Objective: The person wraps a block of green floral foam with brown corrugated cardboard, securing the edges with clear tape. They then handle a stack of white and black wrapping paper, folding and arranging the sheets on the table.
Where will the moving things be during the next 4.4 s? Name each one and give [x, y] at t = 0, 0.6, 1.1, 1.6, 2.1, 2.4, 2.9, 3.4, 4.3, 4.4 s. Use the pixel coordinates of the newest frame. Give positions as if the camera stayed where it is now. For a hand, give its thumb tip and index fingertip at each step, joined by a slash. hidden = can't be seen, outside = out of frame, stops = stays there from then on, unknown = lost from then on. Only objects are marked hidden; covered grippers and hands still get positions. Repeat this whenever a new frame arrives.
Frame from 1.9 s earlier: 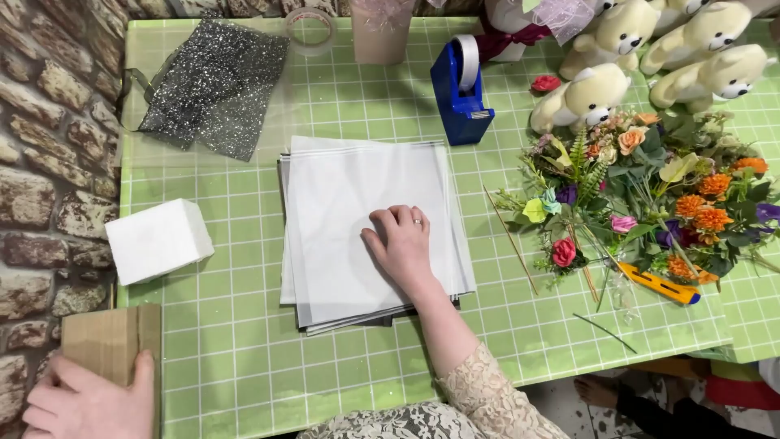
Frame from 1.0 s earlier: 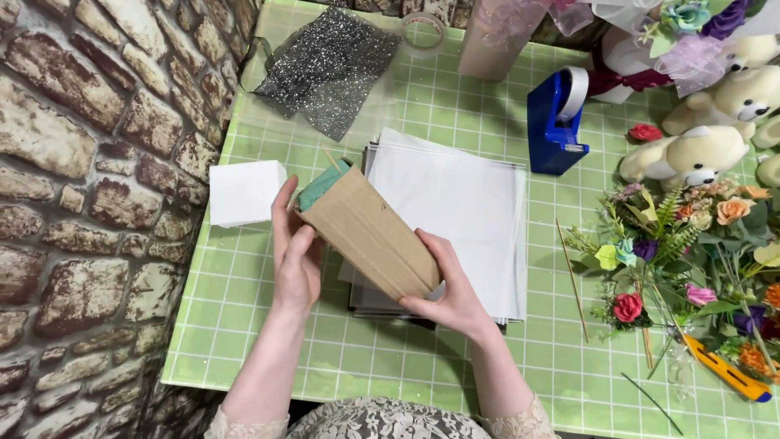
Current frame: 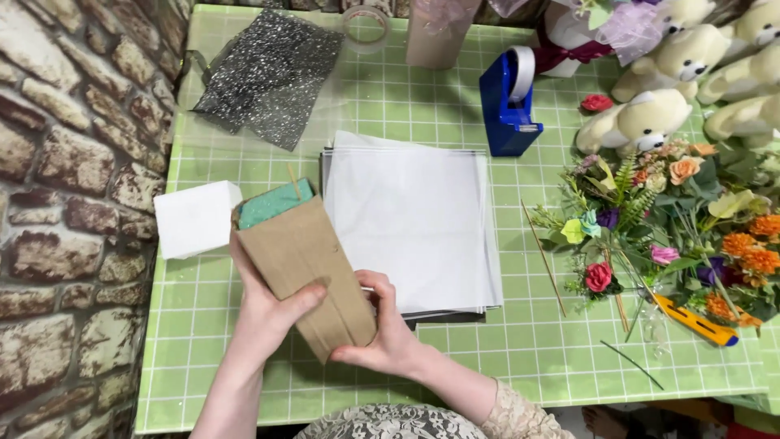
cardboard-wrapped green foam block: [305, 271] [333, 333] [341, 314] [280, 255] [331, 277] [327, 301] [346, 284] [326, 307] stops
long pale wooden skewer: [294, 180] [363, 241] [411, 283] [600, 223] [597, 235] stops
left hand: [321, 287]/[245, 223] [335, 364]/[333, 258] [336, 361]/[326, 257] [307, 306]/[227, 216] [368, 323]/[337, 232] [324, 318]/[307, 248] [357, 360]/[291, 257] [350, 313]/[278, 250] [348, 298]/[291, 242] [352, 295]/[296, 233]
right hand: [335, 358]/[357, 280] [390, 318]/[385, 305] [435, 263]/[435, 267] [641, 252]/[662, 275] [385, 301]/[400, 218] [391, 278]/[389, 229] [355, 331]/[364, 271] [346, 323]/[356, 249] [343, 335]/[353, 253] [350, 318]/[354, 247]

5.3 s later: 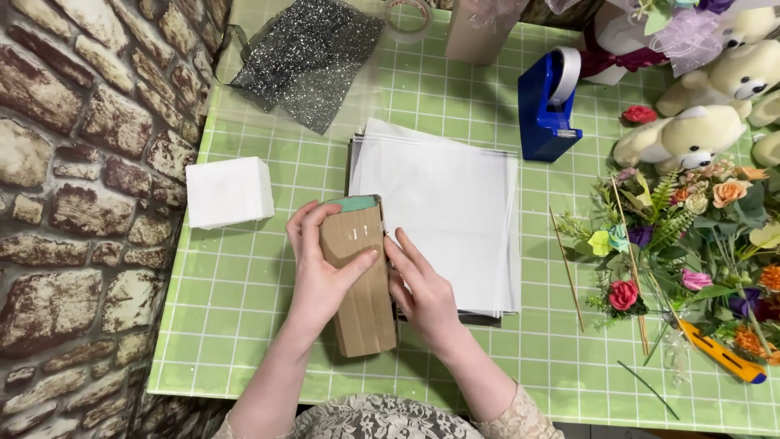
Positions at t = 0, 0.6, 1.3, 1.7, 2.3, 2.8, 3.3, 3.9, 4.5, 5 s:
cardboard-wrapped green foam block: [360, 276] [356, 295] [361, 304] [386, 254] [405, 267] [405, 266] [396, 252] [394, 258] [414, 261] [413, 273]
left hand: [379, 255]/[339, 205] [383, 272]/[342, 223] [376, 270]/[361, 234] [386, 218]/[363, 184] [402, 215]/[390, 195] [407, 213]/[396, 195] [375, 201]/[364, 184] [375, 210]/[361, 192] [411, 218]/[388, 191] [414, 220]/[400, 201]
right hand: [399, 272]/[387, 242] [388, 286]/[387, 291] [366, 322]/[387, 314] [388, 281]/[402, 251] [391, 260]/[414, 259] [409, 260]/[420, 292] [456, 223]/[471, 235] [586, 213]/[586, 222] [417, 244]/[422, 208] [415, 230]/[421, 212]

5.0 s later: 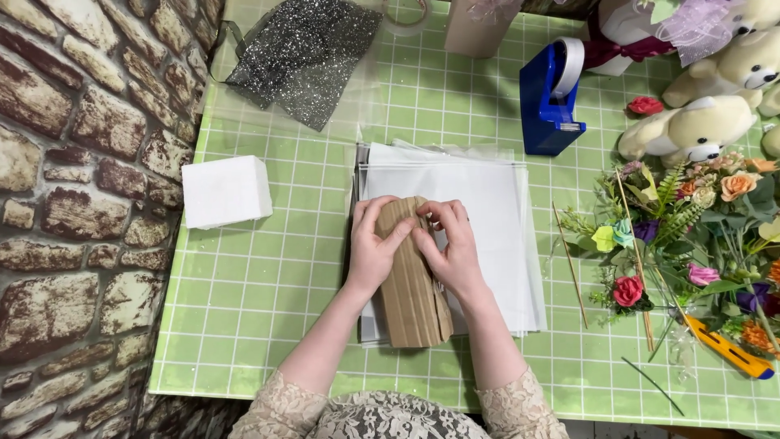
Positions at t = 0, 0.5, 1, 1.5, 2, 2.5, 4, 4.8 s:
cardboard-wrapped green foam block: [412, 272] [413, 279] [414, 278] [413, 280] [413, 279] [412, 284] [276, 207] [399, 203]
stack of white and black wrapping sheets: [447, 241] [447, 241] [447, 241] [447, 241] [447, 241] [447, 241] [426, 246] [417, 252]
left hand: [412, 218]/[398, 198] [411, 218]/[404, 205] [408, 216]/[402, 205] [411, 217]/[407, 209] [408, 215]/[406, 207] [413, 218]/[411, 210] [163, 210]/[186, 177] [342, 207]/[325, 178]
right hand: [413, 228]/[419, 210] [417, 224]/[431, 226] [410, 228]/[428, 223] [413, 228]/[435, 229] [411, 226]/[432, 226] [414, 229]/[436, 236] [489, 231]/[526, 210] [541, 251]/[548, 242]

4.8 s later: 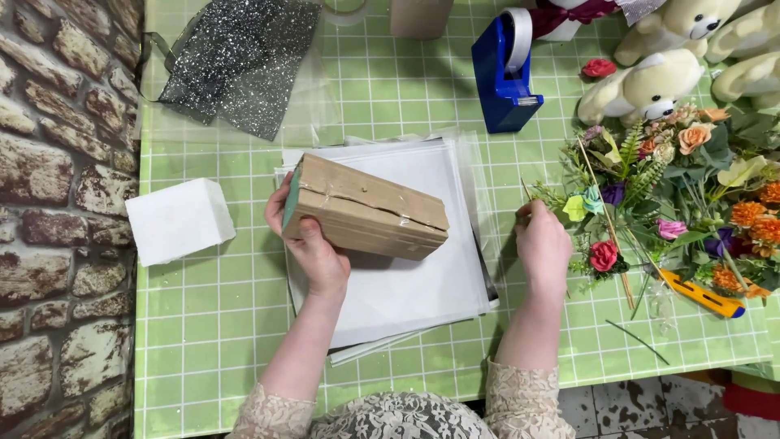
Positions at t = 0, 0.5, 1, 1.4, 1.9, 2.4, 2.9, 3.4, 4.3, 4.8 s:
cardboard-wrapped green foam block: [364, 210] [374, 219] [404, 209] [412, 211] stops
strip of clear tape: hidden hidden hidden hidden hidden [544, 99] hidden hidden [412, 211] [396, 231]
left hand: [303, 225]/[282, 194] [322, 234]/[289, 183] [357, 246]/[331, 198] [398, 248]/[391, 203] [396, 249]/[390, 207] [396, 247]/[391, 205] [396, 246]/[390, 204] [399, 246]/[392, 206] [396, 246]/[376, 194] [400, 244]/[381, 198]
right hand: [518, 229]/[523, 219] [676, 266]/[714, 243] [446, 218]/[456, 174] [527, 136]/[526, 121] [518, 84]/[525, 90] [557, 93]/[564, 100] [525, 162]/[526, 169] [513, 171]/[515, 174] [417, 216]/[415, 214] [410, 238]/[408, 239]

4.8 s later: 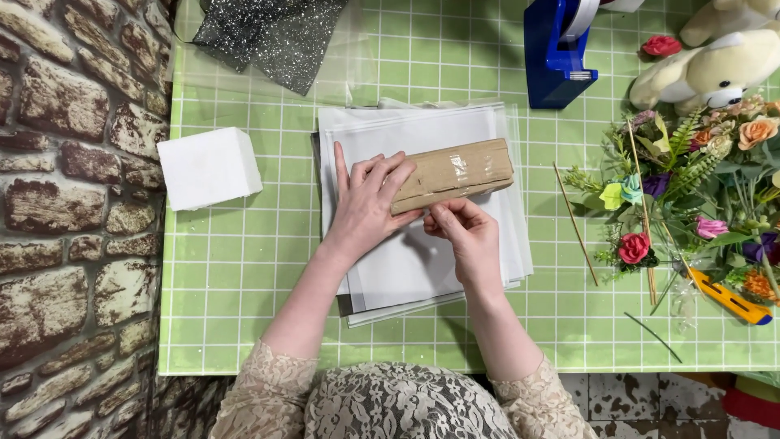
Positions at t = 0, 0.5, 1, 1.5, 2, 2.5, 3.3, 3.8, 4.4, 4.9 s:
strip of clear tape: [424, 199] [421, 189] [423, 186] [422, 182] [423, 182] [425, 161] stops
left hand: [426, 212]/[413, 162] [429, 213]/[417, 172] [421, 211]/[418, 172] [431, 209]/[418, 170] [418, 212]/[419, 167] [391, 204]/[391, 168] [401, 195]/[384, 194] [394, 190]/[386, 192] [389, 186]/[382, 179] [375, 179]/[378, 181]
right hand: [437, 207]/[435, 208] [436, 215]/[434, 215] [429, 215]/[428, 215] [428, 210]/[437, 217] [426, 217]/[442, 220] [423, 205]/[420, 182] [420, 208]/[420, 182] [419, 207]/[418, 182] stops

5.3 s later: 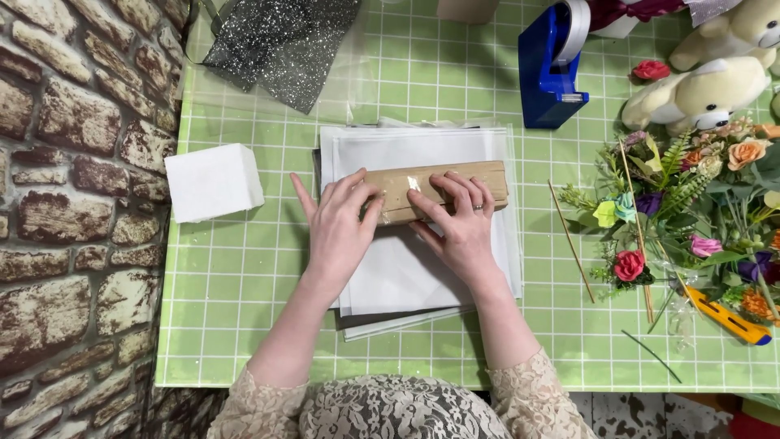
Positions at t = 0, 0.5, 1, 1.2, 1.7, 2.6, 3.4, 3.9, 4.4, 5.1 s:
cardboard-wrapped green foam block: [435, 193] [439, 184] [441, 184] [442, 185] [436, 186] [437, 181] [438, 180] [438, 179] [440, 178] [428, 180]
crumpled scrap of clear tape: [379, 194] [406, 266] [441, 229] [557, 184] [679, 283] hidden hidden hidden hidden hidden
strip of clear tape: hidden hidden hidden hidden hidden hidden hidden [575, 86] [564, 200] [557, 184]
left hand: [380, 202]/[378, 194] [412, 293]/[410, 295] [439, 232]/[435, 230] [444, 216]/[439, 182] [408, 216]/[388, 154] [404, 214]/[392, 158] [407, 212]/[392, 157] [412, 212]/[390, 156] [429, 185]/[409, 153] [552, 120]/[551, 123]
right hand: [411, 222]/[411, 193] [412, 210]/[415, 182] [432, 234]/[433, 226] [549, 194]/[559, 185] [694, 290]/[692, 281] [599, 205]/[662, 194] [559, 73]/[568, 83] [586, 74]/[583, 81] [567, 207]/[561, 216] [547, 206]/[539, 215]

